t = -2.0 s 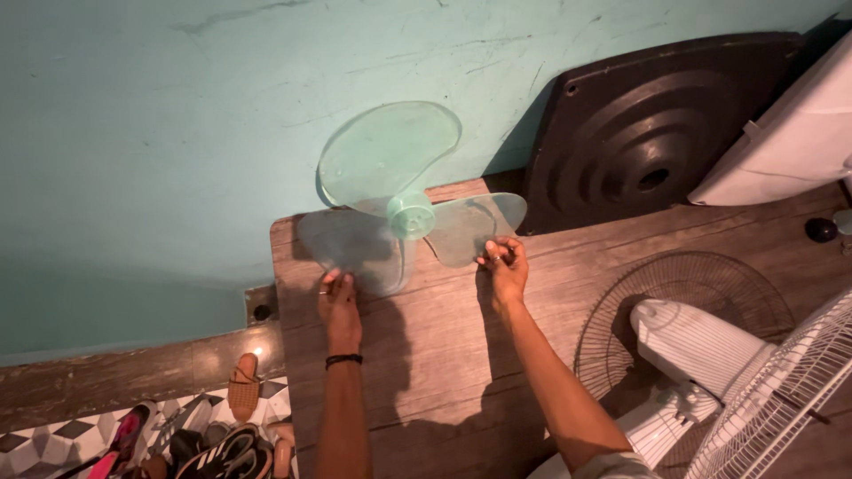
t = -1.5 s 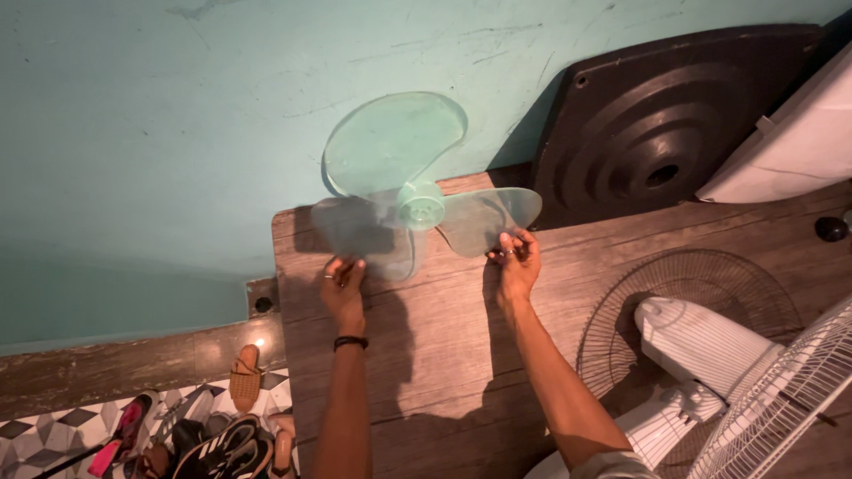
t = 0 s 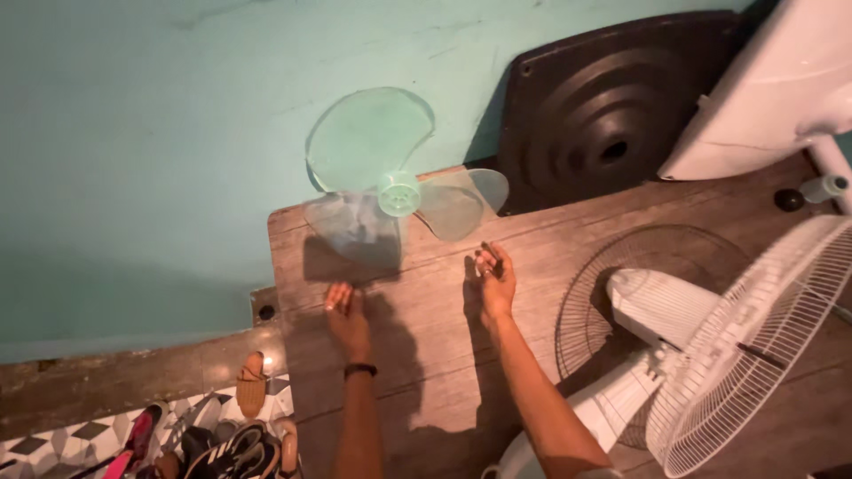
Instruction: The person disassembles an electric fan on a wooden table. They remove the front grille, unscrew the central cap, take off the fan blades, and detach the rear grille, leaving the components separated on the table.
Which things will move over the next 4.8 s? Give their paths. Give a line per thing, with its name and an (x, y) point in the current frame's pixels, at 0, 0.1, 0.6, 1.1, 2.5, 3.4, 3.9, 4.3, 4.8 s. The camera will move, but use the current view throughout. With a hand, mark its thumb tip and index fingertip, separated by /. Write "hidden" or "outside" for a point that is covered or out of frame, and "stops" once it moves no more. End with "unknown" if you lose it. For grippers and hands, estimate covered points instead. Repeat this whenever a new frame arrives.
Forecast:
white wire rear grille: (743, 346) (743, 346) (743, 346) (743, 346) (698, 311) (659, 266) (652, 262) (652, 261) (665, 261)
white plastic ring nut: hidden hidden (700, 323) (700, 323) (700, 323) (658, 271) (649, 265) (647, 263) (660, 265)
white fan motor and control column: (630, 383) (630, 383) (630, 383) (630, 383) (607, 403) (568, 371) (559, 371) (558, 370) (573, 372)
left hand: (357, 292)/(338, 283) (377, 310)/(348, 299) (435, 347)/(424, 328) (528, 345)/(526, 328) (579, 324)/(564, 299) (666, 295)/(653, 248) (660, 291)/(644, 246) (662, 294)/(641, 249) (691, 305)/(649, 235)
right hand: (480, 260)/(492, 245) (481, 274)/(492, 257) (491, 358)/(489, 332) (691, 387)/(680, 359) (716, 321)/(701, 312) (682, 297)/(669, 242) (670, 299)/(665, 239) (668, 296)/(653, 238) (677, 304)/(655, 217)

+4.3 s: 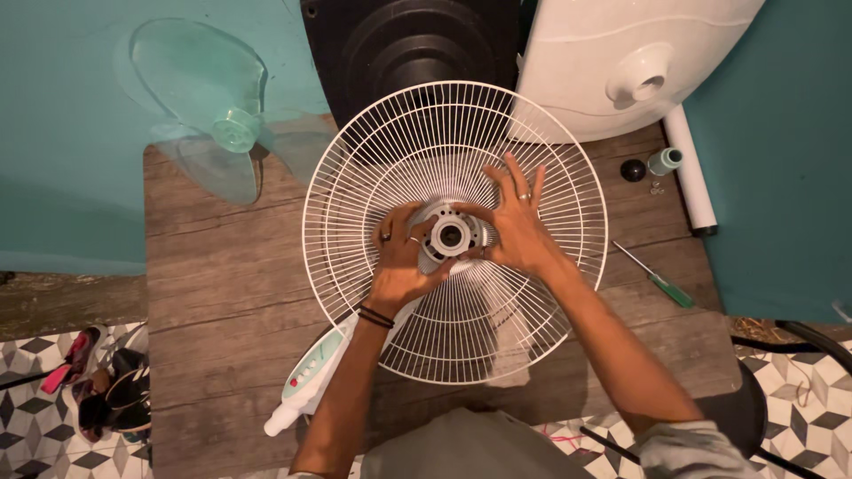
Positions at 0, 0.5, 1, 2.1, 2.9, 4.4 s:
left hand: (452, 264)/(434, 221) (461, 273)/(425, 206) (453, 263)/(433, 224) (457, 261)/(436, 233) (456, 262)/(429, 213) (454, 258)/(428, 214)
right hand: (465, 267)/(455, 213) (463, 273)/(451, 193) (461, 265)/(452, 220) (477, 250)/(438, 222) (475, 265)/(449, 217) (463, 252)/(451, 210)

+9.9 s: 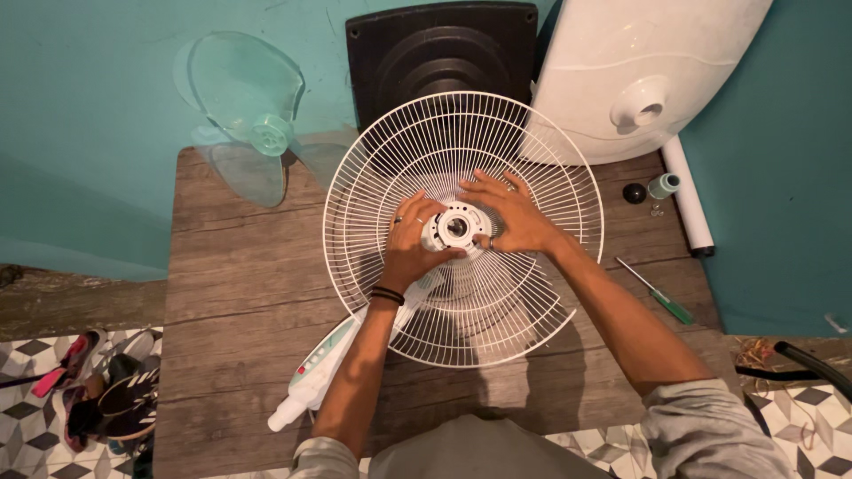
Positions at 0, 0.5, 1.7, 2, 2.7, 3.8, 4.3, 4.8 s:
white wire rear grille: (461, 228) (461, 228) (464, 229) (470, 233) (484, 271) (518, 305) (528, 310) (533, 334)
white plastic ring nut: (457, 228) (456, 227) (435, 234) (424, 246) (438, 285) (530, 319) (507, 328) (511, 336)
white fan motor and control column: (359, 318) (360, 317) (359, 325) (355, 332) (357, 351) (395, 344) stops
left hand: (466, 258)/(444, 210) (465, 250)/(449, 209) (447, 257)/(425, 213) (436, 269)/(414, 225) (449, 307)/(425, 265) (544, 341)/(517, 304) (522, 352)/(495, 314) (521, 359)/(496, 321)
right hand: (469, 252)/(460, 200) (469, 263)/(457, 206) (455, 252)/(458, 218) (452, 256)/(465, 223) (474, 295)/(487, 265) (526, 323)/(517, 316) (533, 325)/(527, 312) (570, 381)/(553, 335)

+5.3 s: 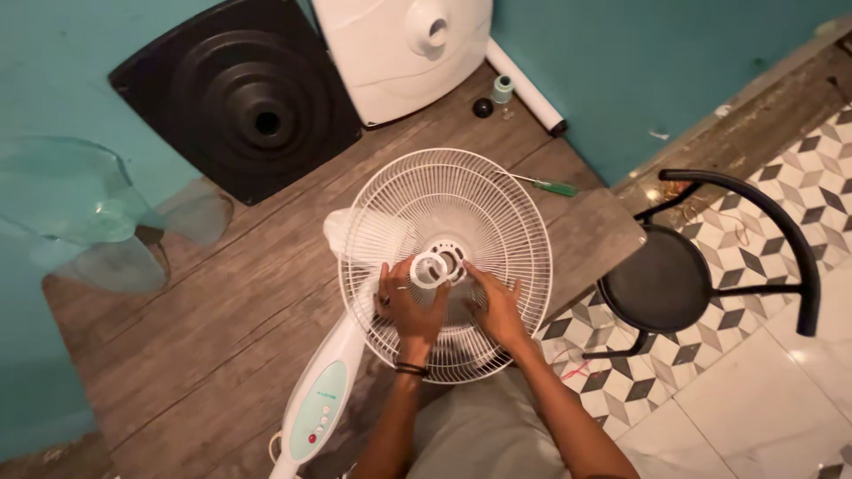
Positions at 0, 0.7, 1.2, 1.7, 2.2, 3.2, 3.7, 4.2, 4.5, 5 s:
white wire rear grille: (446, 263) (439, 263) (439, 263) (439, 263) (439, 263) (439, 263) (439, 263) (439, 263) (444, 255) (470, 241)
white plastic ring nut: (427, 270) (511, 238) (543, 197) (529, 191) (487, 108) (462, 131) (463, 113) stops
left hand: (447, 284)/(412, 259) (527, 252)/(504, 217) (558, 207)/(536, 173) (549, 196)/(519, 169) (505, 116)/(481, 83) (469, 136)/(456, 115) (472, 108)/(461, 89) (407, 223)/(386, 216) (377, 301)/(346, 318) (390, 304)/(389, 303)
right hand: (467, 307)/(466, 266) (534, 255)/(524, 234) (559, 203)/(547, 200) (566, 187)/(556, 185) (519, 190)/(526, 166) (523, 185)/(527, 169) (519, 188)/(525, 170) (545, 191)/(538, 183) (548, 209)/(539, 207) (573, 210)/(561, 207)

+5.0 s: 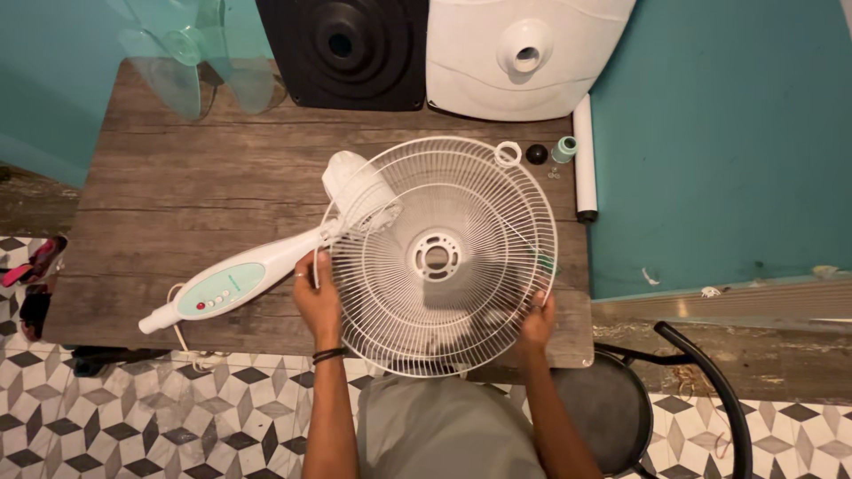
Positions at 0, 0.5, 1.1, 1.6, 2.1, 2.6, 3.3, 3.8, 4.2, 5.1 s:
white wire rear grille: (435, 257) (478, 239) (500, 272) (410, 241) (350, 231) (359, 248) (354, 268) (361, 266) (324, 236) (186, 135)
left hand: (322, 256)/(325, 256) (381, 220)/(392, 191) (299, 212)/(309, 180) (234, 162)/(233, 133) (197, 180)/(179, 138) (189, 240)/(192, 205) (203, 281)/(212, 256) (205, 281)/(214, 257) (153, 251)/(176, 225) (37, 160)/(65, 154)
right hand: (540, 292)/(535, 283) (537, 292)/(527, 290) (470, 271)/(457, 260) (414, 278)/(401, 266) (404, 278)/(388, 267) (436, 279)/(414, 265) (457, 281)/(430, 264) (468, 286)/(441, 269) (436, 271)/(419, 244) (249, 187)/(295, 181)

